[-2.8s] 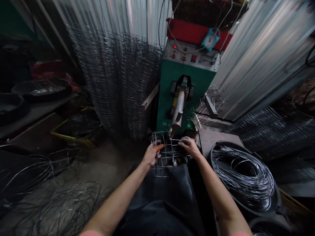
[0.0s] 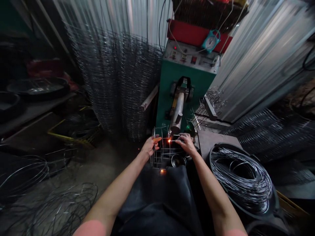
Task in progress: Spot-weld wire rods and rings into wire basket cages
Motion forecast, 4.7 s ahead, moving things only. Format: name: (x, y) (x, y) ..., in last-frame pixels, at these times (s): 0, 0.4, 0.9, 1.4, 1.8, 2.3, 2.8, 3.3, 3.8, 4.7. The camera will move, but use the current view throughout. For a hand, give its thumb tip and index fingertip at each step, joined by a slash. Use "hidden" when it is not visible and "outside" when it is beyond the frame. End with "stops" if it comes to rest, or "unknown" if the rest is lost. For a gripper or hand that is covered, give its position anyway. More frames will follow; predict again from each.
wire basket with arched handle: (164, 147) (151, 164) (149, 211) (157, 215) (157, 216) (157, 207) (158, 205) (158, 202) (160, 199) (163, 195)
left hand: (162, 139)/(159, 136) (137, 157)/(142, 151) (156, 159)/(164, 144) (158, 148)/(162, 143) (157, 150)/(162, 149) (159, 144)/(166, 141) (160, 142)/(165, 140) (160, 142)/(165, 140) stops
right hand: (175, 141)/(176, 142) (197, 160)/(194, 157) (180, 155)/(176, 150) (181, 152)/(178, 148) (179, 154)/(174, 146) (179, 150)/(175, 143) (178, 147)/(174, 141) (178, 146)/(173, 142) (176, 144)/(175, 145) (180, 145)/(178, 144)

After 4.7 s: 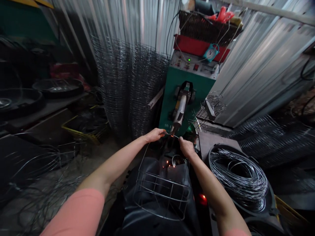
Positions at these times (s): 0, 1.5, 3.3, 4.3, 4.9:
wire basket with arched handle: (164, 184) (177, 187) (157, 162) (154, 160) (156, 155)
left hand: (164, 135)/(168, 134) (159, 184)/(159, 181) (153, 165)/(146, 156) (151, 161)/(146, 154) (153, 154)/(147, 149)
right hand: (181, 141)/(180, 141) (198, 209)/(201, 192) unknown

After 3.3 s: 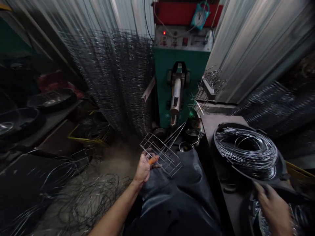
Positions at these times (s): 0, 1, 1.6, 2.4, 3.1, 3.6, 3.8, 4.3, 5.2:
wire basket with arched handle: (161, 153) (159, 151) (160, 146) (159, 148) (159, 146) (159, 146) (159, 146) (159, 145) (155, 141)
left hand: (158, 156)/(151, 149) (155, 153)/(150, 147) (156, 146)/(150, 142) (155, 147)/(149, 142) (155, 143)/(149, 140) (155, 143)/(149, 140) (155, 143)/(149, 139) (155, 143)/(148, 139) (150, 138)/(145, 133)

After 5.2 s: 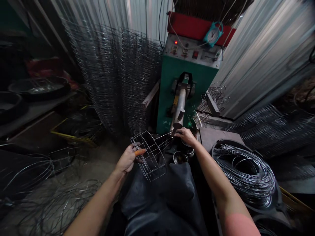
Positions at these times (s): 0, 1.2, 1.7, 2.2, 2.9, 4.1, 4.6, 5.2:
wire basket with arched handle: (150, 154) (169, 195) (161, 188) (161, 179) (162, 180) (154, 174) (156, 179) (153, 182)
left hand: (146, 150)/(141, 143) (145, 187)/(150, 186) (146, 197)/(150, 191) (163, 213)/(153, 190) (160, 196)/(153, 180) (150, 180)/(142, 165) (150, 187)/(144, 170) (145, 177)/(137, 162)
right hand: (175, 135)/(174, 135) (188, 222)/(185, 219) (182, 213)/(177, 207) (174, 195)/(172, 196) outside (196, 198)/(195, 200) (186, 162)/(184, 168) (178, 160)/(177, 167)

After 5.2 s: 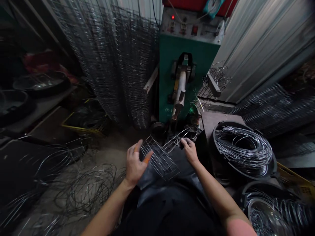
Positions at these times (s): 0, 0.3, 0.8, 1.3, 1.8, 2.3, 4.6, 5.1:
wire basket with arched handle: (160, 157) (162, 161) (160, 154) (159, 147) (159, 142) (159, 141) hidden hidden
left hand: (153, 152)/(145, 141) (180, 146)/(175, 138) (179, 138)/(175, 135) (177, 132)/(174, 130) (176, 126)/(173, 124) (175, 125)/(172, 123) unknown
right hand: (181, 139)/(181, 144) (182, 138)/(181, 143) (182, 132)/(181, 138) (180, 126)/(180, 131) (179, 121)/(178, 125) (177, 139)/(175, 140) unknown

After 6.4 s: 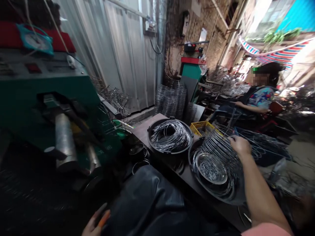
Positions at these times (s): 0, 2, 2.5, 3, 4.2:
curved wire basket frame: (224, 134) hidden (111, 207) (109, 219) outside
curved wire rod: hidden (179, 123) (176, 118) (172, 109) (101, 207)
right hand: (228, 136)/(231, 139) (183, 128)/(182, 128) unknown

